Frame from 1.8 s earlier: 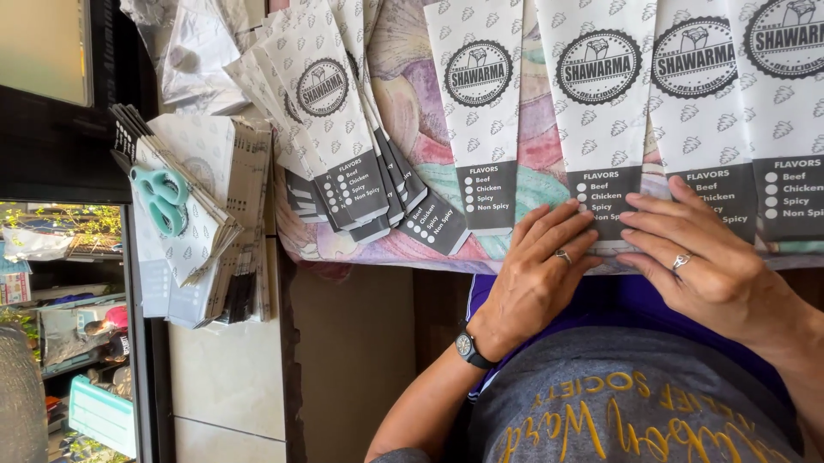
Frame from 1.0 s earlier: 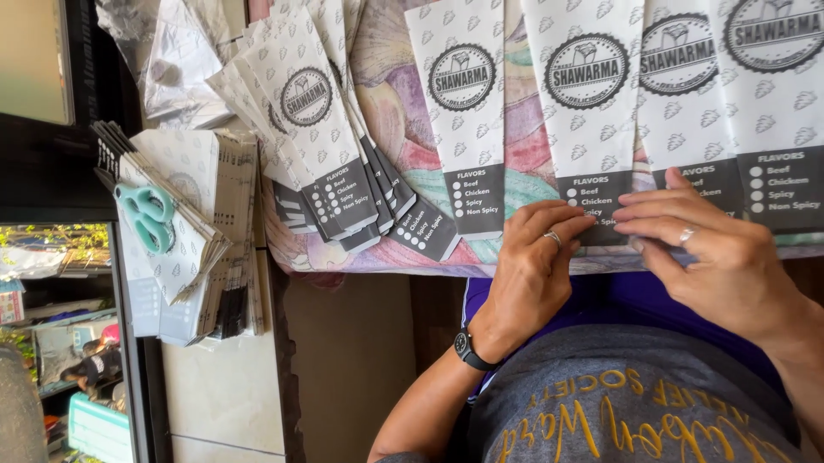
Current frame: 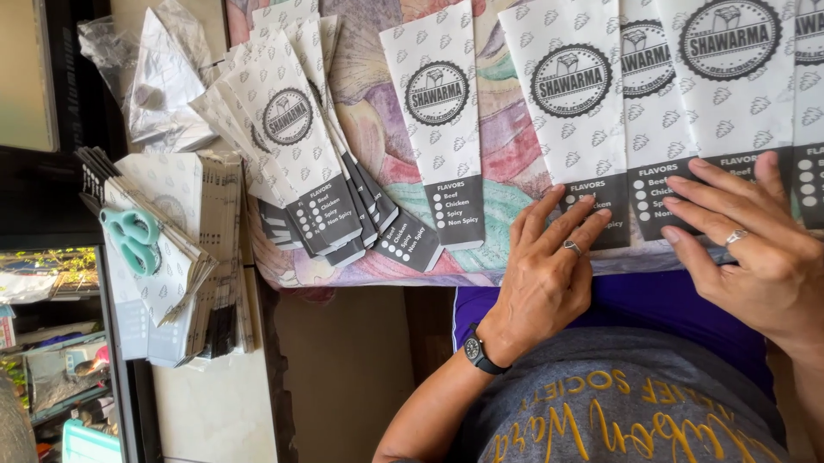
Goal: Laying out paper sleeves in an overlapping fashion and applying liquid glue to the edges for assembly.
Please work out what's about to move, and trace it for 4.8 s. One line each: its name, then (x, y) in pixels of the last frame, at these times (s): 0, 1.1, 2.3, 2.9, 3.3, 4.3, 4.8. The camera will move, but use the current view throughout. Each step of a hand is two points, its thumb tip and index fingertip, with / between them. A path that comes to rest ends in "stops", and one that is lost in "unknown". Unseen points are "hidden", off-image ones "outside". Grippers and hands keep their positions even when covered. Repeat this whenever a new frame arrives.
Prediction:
shawarma paper sleeve: (440, 129) (503, 132) (459, 160) stops
shawarma paper sleeve: (411, 239) (411, 239) (411, 239) (425, 241) (431, 238) (467, 126) (454, 139)
left hand: (576, 246)/(606, 215) (541, 246)/(542, 229) (446, 246)/(459, 220) (480, 266)/(470, 249) (391, 148)/(290, 134) (410, 189)/(382, 164) (491, 220)/(473, 182)
right hand: (666, 219)/(668, 203) (603, 245)/(597, 231) (563, 246)/(554, 242) (563, 250)/(550, 242) (522, 274)/(491, 262) (540, 198)/(504, 181) (544, 256)/(535, 233)

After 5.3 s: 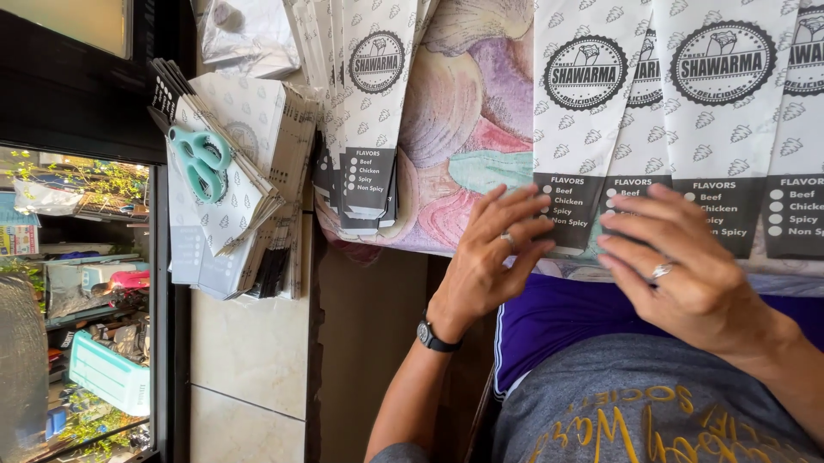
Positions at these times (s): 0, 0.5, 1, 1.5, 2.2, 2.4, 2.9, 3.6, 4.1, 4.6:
shawarma paper sleeve: (578, 113) (573, 116) (566, 126) (566, 116) stops
shawarma paper sleeve: (375, 95) (375, 95) (375, 95) (370, 105) (505, 107) (501, 111) (496, 121) (493, 129) (503, 122) (503, 122)
shawarma paper sleeve: hidden hidden hidden hidden (363, 111) (363, 111) (363, 111) (363, 111) (364, 112) (459, 111)
left hand: (554, 242)/(553, 223) (554, 254)/(556, 243) (559, 245)/(551, 230) (384, 189)/(357, 157) (506, 202)/(498, 168) (509, 214)/(500, 194) (501, 251)/(498, 232) (505, 236)/(493, 228) (415, 196)/(397, 167) (469, 208)/(475, 181)
right hand: (597, 254)/(598, 240) (572, 257)/(572, 249) (576, 244)/(578, 245) (574, 250)/(566, 243) (579, 243)/(564, 228) (566, 243)/(554, 236) (510, 244)/(516, 236) (518, 237)/(519, 234) (525, 239)/(518, 232) (526, 231)/(515, 221)

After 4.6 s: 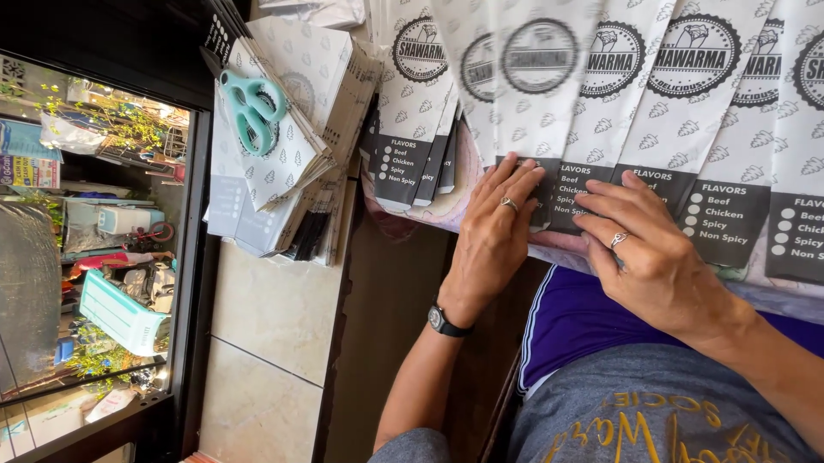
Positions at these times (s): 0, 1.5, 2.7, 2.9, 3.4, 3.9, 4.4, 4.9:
shawarma paper sleeve: (536, 93) (538, 97) (567, 120) (560, 102) stops
shawarma paper sleeve: (478, 93) (468, 86) (521, 108) (511, 96) (506, 102) (488, 91) (488, 98) (488, 98)
left hand: (524, 198)/(537, 171) (446, 126)/(415, 81) (486, 139)/(492, 110) (466, 133)/(480, 90) (472, 162)/(490, 135) (478, 176)/(483, 144) (504, 232)/(507, 217) (505, 215)/(502, 213)
right hand: (583, 230)/(575, 218) (555, 233)/(521, 211) (556, 234)/(524, 212) (559, 235)/(524, 214) (555, 232)/(523, 213) (544, 233)/(525, 214) (519, 232)/(523, 219) (527, 222)/(532, 226)

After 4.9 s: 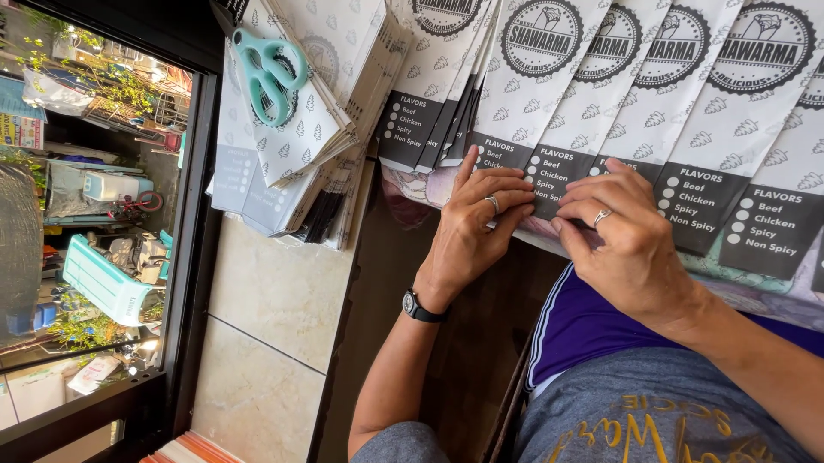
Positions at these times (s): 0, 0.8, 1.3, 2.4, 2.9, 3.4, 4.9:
shawarma paper sleeve: (590, 93) (614, 76) stops
shawarma paper sleeve: (528, 80) (526, 78) (521, 79) (523, 80) (716, 35) stops
left hand: (534, 204)/(532, 202) (496, 213)/(485, 183) (475, 207)/(481, 186) (474, 191)/(474, 182) (500, 198)/(541, 176) outside outside
right hand: (556, 214)/(562, 218) (566, 215)/(560, 213) (492, 211)/(498, 201) (505, 201)/(508, 200) (658, 225)/(655, 223) outside outside

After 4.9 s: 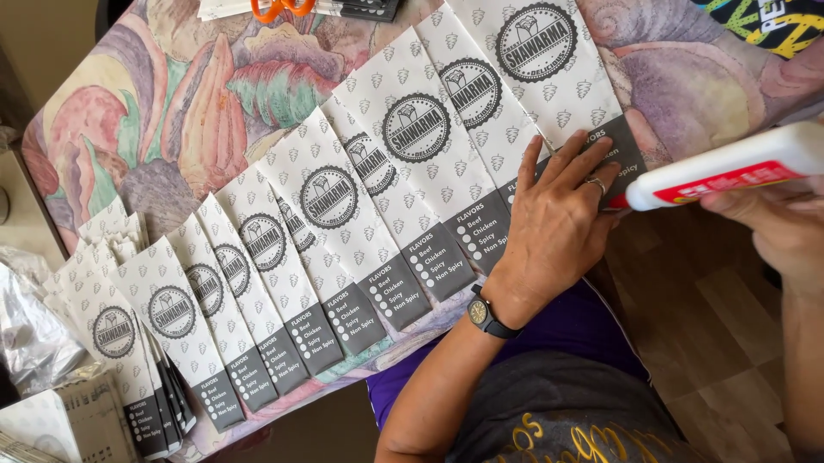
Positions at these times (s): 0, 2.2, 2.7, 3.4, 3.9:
white glue bottle with red tip: (727, 172) (711, 177) (655, 197) (659, 195) (668, 193)
left hand: (613, 215)/(613, 169) (561, 233)/(554, 210) (570, 243)/(554, 209) (523, 222)/(553, 207) (494, 239)/(498, 238)
right hand: (717, 187)/(736, 165) (726, 186)/(742, 139) (638, 216)/(672, 185) (641, 218)/(665, 179) (693, 195)/(698, 134)

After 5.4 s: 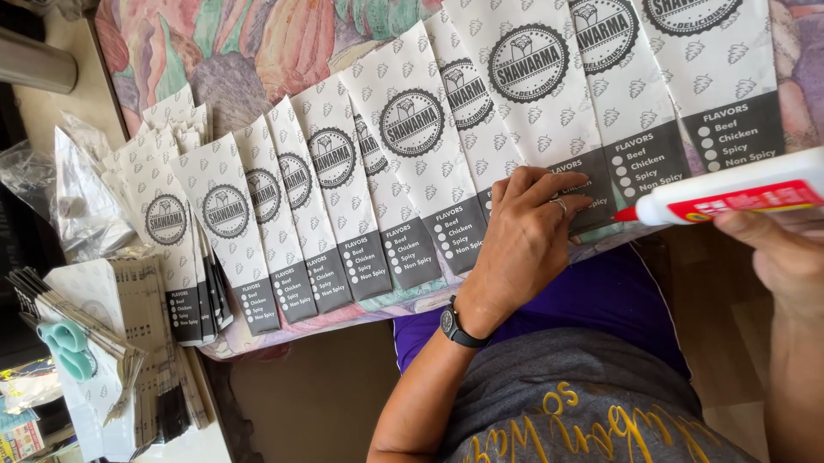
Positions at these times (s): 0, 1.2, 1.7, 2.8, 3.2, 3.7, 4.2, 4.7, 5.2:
white glue bottle with red tip: (736, 192) (667, 204) (661, 204) (607, 221) (541, 241) (597, 212) (472, 249) (523, 236) (558, 215)
left hand: (571, 206)/(590, 205) (518, 232)/(519, 230) (490, 232)/(519, 226) (467, 263)/(460, 248) (441, 255)/(461, 244) (415, 260)/(416, 257) (429, 292)/(415, 258) (417, 269)/(419, 262) (393, 271)/(410, 259)
right hand: (724, 211)/(797, 102) (655, 230)/(677, 186) (646, 226)/(674, 189) (592, 243)/(617, 204) (537, 264)/(570, 248) (594, 237)/(608, 192) (469, 273)/(480, 243) (510, 253)/(533, 232) (556, 237)/(575, 191)

